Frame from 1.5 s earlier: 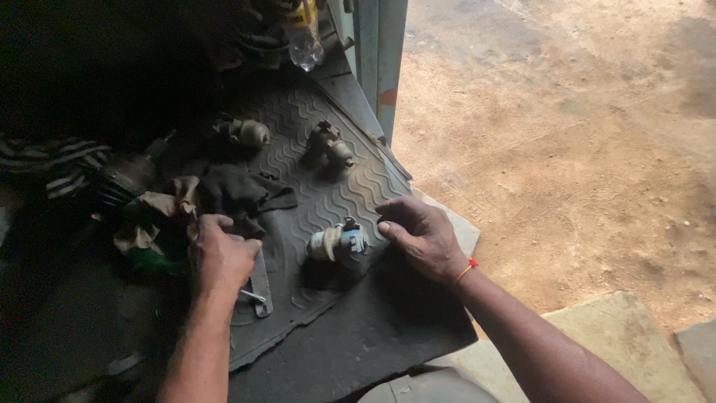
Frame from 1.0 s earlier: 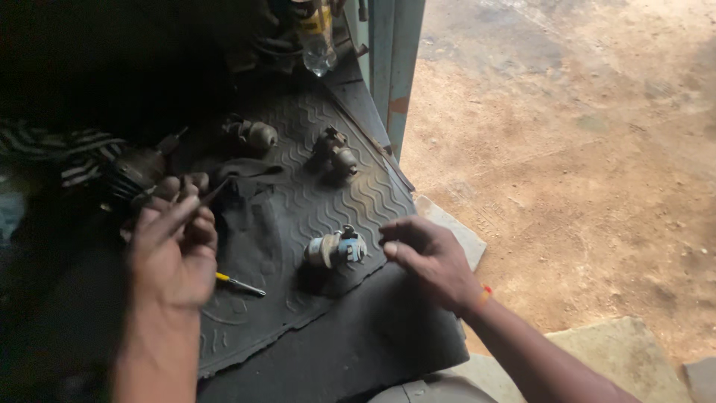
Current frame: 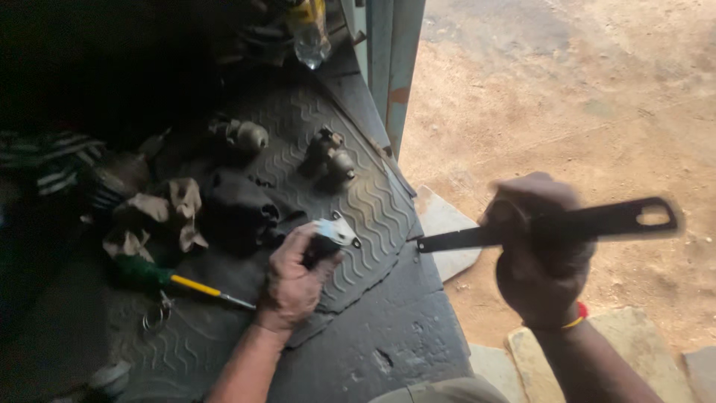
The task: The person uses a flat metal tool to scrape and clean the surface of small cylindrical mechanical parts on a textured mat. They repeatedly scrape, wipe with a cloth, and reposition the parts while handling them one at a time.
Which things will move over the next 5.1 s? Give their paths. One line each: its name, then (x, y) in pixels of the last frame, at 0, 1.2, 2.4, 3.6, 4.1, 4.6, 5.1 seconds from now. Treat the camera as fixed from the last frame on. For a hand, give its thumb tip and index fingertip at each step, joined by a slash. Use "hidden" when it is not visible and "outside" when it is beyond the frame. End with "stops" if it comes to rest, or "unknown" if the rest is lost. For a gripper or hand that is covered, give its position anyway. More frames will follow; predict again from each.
flat metal hacksaw blade: (548, 227) (369, 248) (355, 312) stops
metal valve with blue coil: (330, 238) (312, 215) (295, 232) (305, 235) (309, 234) stops
small metal nut: (346, 232) (346, 232) (308, 232) (314, 239) (332, 229) (326, 238) (332, 235)
left hand: (345, 256)/(331, 226) (325, 231)/(321, 202) (301, 248)/(292, 212) (299, 248)/(298, 217) (295, 248)/(300, 219) (298, 252)/(303, 219) (302, 250)/(300, 218)
right hand: (502, 207)/(504, 192) (351, 238)/(342, 185) (303, 241)/(301, 225) (307, 249)/(307, 232) (330, 231)/(345, 236) (318, 245)/(321, 231) (330, 236)/(339, 221)

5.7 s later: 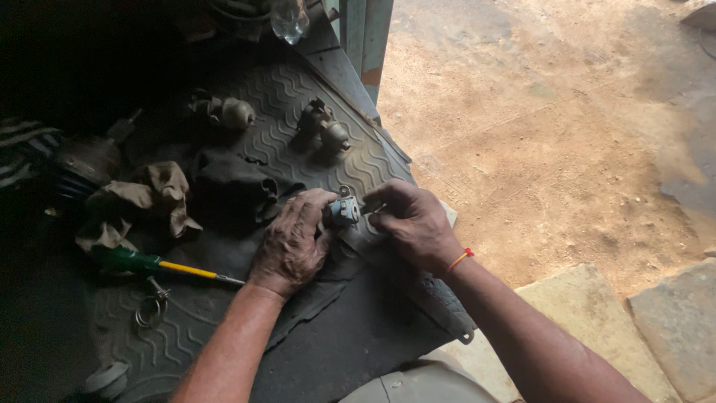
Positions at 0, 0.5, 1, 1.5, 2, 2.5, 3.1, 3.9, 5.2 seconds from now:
metal valve with blue coil: (341, 212) (336, 209) (336, 207) (335, 207) (334, 214) (331, 209) (335, 216) (313, 215) (356, 223)
small metal nut: (365, 209) (384, 219) (386, 214) (378, 214) stops
left hand: (335, 225)/(332, 194) (335, 222)/(327, 194) (334, 222)/(325, 192) (332, 222)/(326, 193) (321, 235)/(329, 198) (320, 230)/(328, 193) (327, 235)/(328, 197) (314, 240)/(326, 220) (359, 271)/(351, 223)
right hand: (373, 218)/(365, 204) (391, 221)/(386, 206) (390, 221)/(379, 205) (368, 229)/(363, 183) (345, 231)/(353, 210) (335, 225)/(354, 204) (331, 239)/(339, 206) (371, 257)/(370, 196) (365, 231)/(362, 218)

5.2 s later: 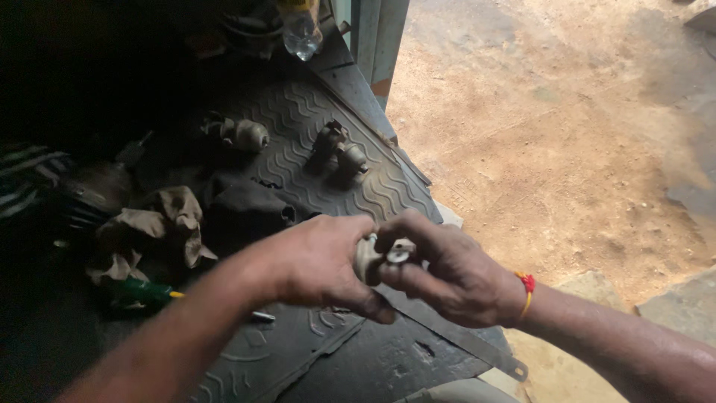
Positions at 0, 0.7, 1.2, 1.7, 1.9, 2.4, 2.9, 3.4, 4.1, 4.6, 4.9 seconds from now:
flat metal hacksaw blade: (431, 321) (431, 321) (431, 321) (431, 321) (431, 321) (431, 321) (431, 321) (430, 328) (474, 326) (492, 315) (499, 317)
metal valve with blue coil: (380, 256) (396, 248) (388, 271) (387, 259) (387, 263) (366, 267) (336, 262) (337, 267) (325, 268) (339, 272) (340, 269)
left hand: (386, 311)/(373, 253) (375, 271)/(362, 239) (378, 285)/(364, 247) (371, 236)/(367, 225) (366, 238)/(364, 232) (343, 275)/(328, 259) (344, 297)/(305, 266) (352, 283)/(316, 255) (335, 286)/(311, 255) (365, 288)/(326, 261) (360, 286)/(326, 257)
right hand: (392, 268)/(387, 251) (406, 246)/(401, 241) (413, 306)/(406, 257) (421, 235)/(368, 289) (392, 268)/(362, 278) (368, 299)/(371, 276) (423, 293)/(427, 258) (418, 321)/(433, 298) (445, 311)/(441, 288) (460, 301)/(445, 271) (462, 305)/(446, 272)

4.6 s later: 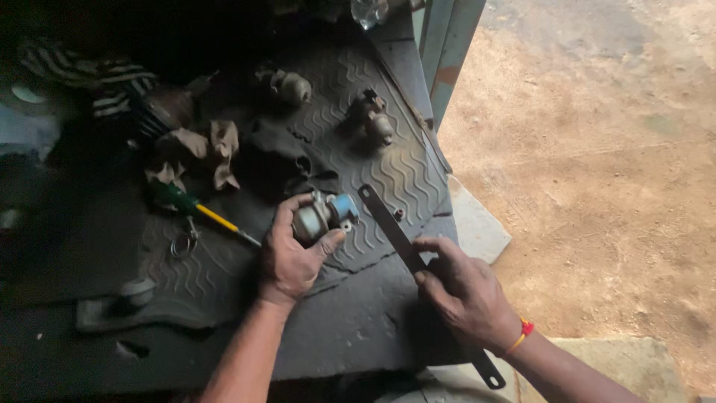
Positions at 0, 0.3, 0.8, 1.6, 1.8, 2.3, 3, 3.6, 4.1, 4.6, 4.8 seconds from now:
flat metal hacksaw blade: (426, 281) (435, 287) (417, 278) (335, 211) (337, 209) (330, 223) (330, 231) (330, 231) (330, 231) (346, 230) (347, 238)
metal valve with blue coil: (324, 217) (326, 215) (335, 219) (310, 211) (312, 208) (295, 203) (309, 228) (308, 205) (306, 204) (291, 205) (294, 218)
beige cloth rag: (196, 152) (196, 152) (196, 152) (196, 152) (196, 152) (196, 152) (209, 152) (272, 103) (218, 182) (220, 223) (220, 223)
left hand: (342, 237)/(317, 205) (339, 235)/(317, 201) (358, 233)/(333, 200) (330, 223)/(308, 189) (330, 223)/(309, 190) (272, 191)/(287, 171) (337, 234)/(327, 199) (302, 199)/(318, 184) (302, 192)/(290, 179) (287, 192)/(286, 186) (303, 220)/(290, 204)
right hand: (422, 276)/(418, 245) (422, 280)/(418, 246) (416, 275)/(415, 241) (360, 247)/(345, 206) (366, 243)/(355, 200) (340, 237)/(339, 208) (254, 171)/(245, 154) (239, 1)/outside (142, 257)/(135, 238) (345, 246)/(362, 236) (350, 245)/(367, 234)

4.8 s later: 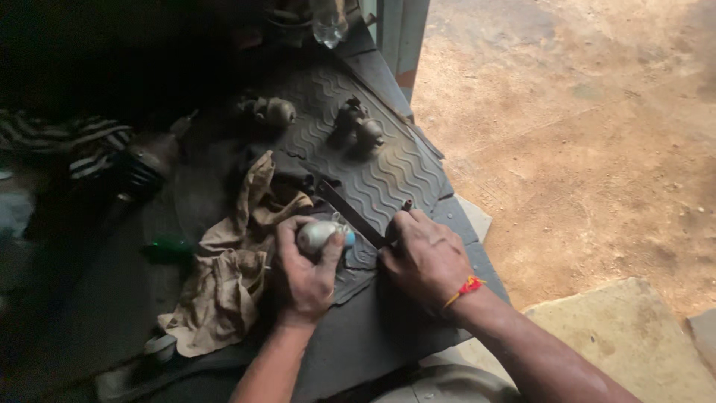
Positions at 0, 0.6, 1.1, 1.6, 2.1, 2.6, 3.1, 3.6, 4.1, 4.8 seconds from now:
flat metal hacksaw blade: (383, 243) (471, 284) (475, 280) (426, 260) (411, 265) (448, 268) (434, 268) (457, 249) (599, 135) (549, 190)
metal valve with blue coil: (324, 236) (332, 237) (339, 244) (338, 242) (323, 237) (329, 235) (323, 241) (328, 243) (348, 253) (393, 235)
left hand: (335, 236)/(317, 224) (345, 246)/(323, 223) (357, 251)/(332, 226) (354, 253)/(329, 226) (346, 249)/(317, 221) (341, 256)/(316, 220) (342, 260)/(318, 225) (346, 256)/(320, 227) (369, 267)/(333, 240) (408, 249)/(379, 224)
right hand: (384, 250)/(397, 235) (455, 275)/(444, 234) (431, 256)/(423, 237) (395, 242)/(370, 205) (370, 257)/(347, 222) (383, 261)/(351, 225) (370, 256)/(339, 223) (381, 245)/(347, 216) (601, 116)/(586, 115) (474, 277)/(474, 271)

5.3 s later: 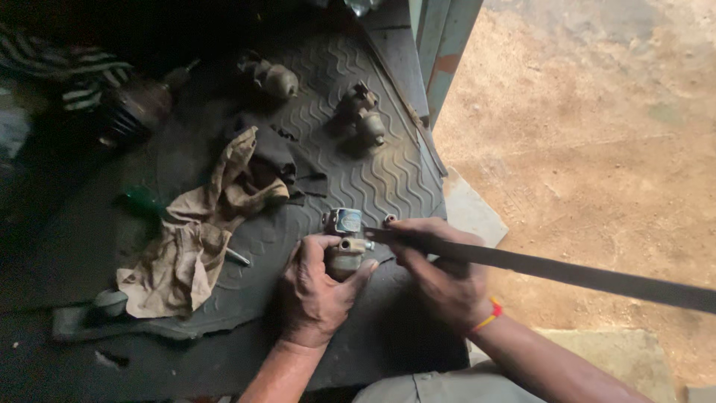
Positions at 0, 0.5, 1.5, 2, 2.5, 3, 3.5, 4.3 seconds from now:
flat metal hacksaw blade: (526, 264) (506, 289) (512, 283) (483, 302) (520, 275) (497, 282) (501, 277) (517, 238)
right hand: (397, 247)/(395, 227) (380, 255)/(377, 240) (382, 251)/(376, 235) (382, 250)/(382, 237) (380, 251)/(376, 235) (372, 254)/(368, 240) (373, 250)/(368, 235) (395, 240)/(386, 227)

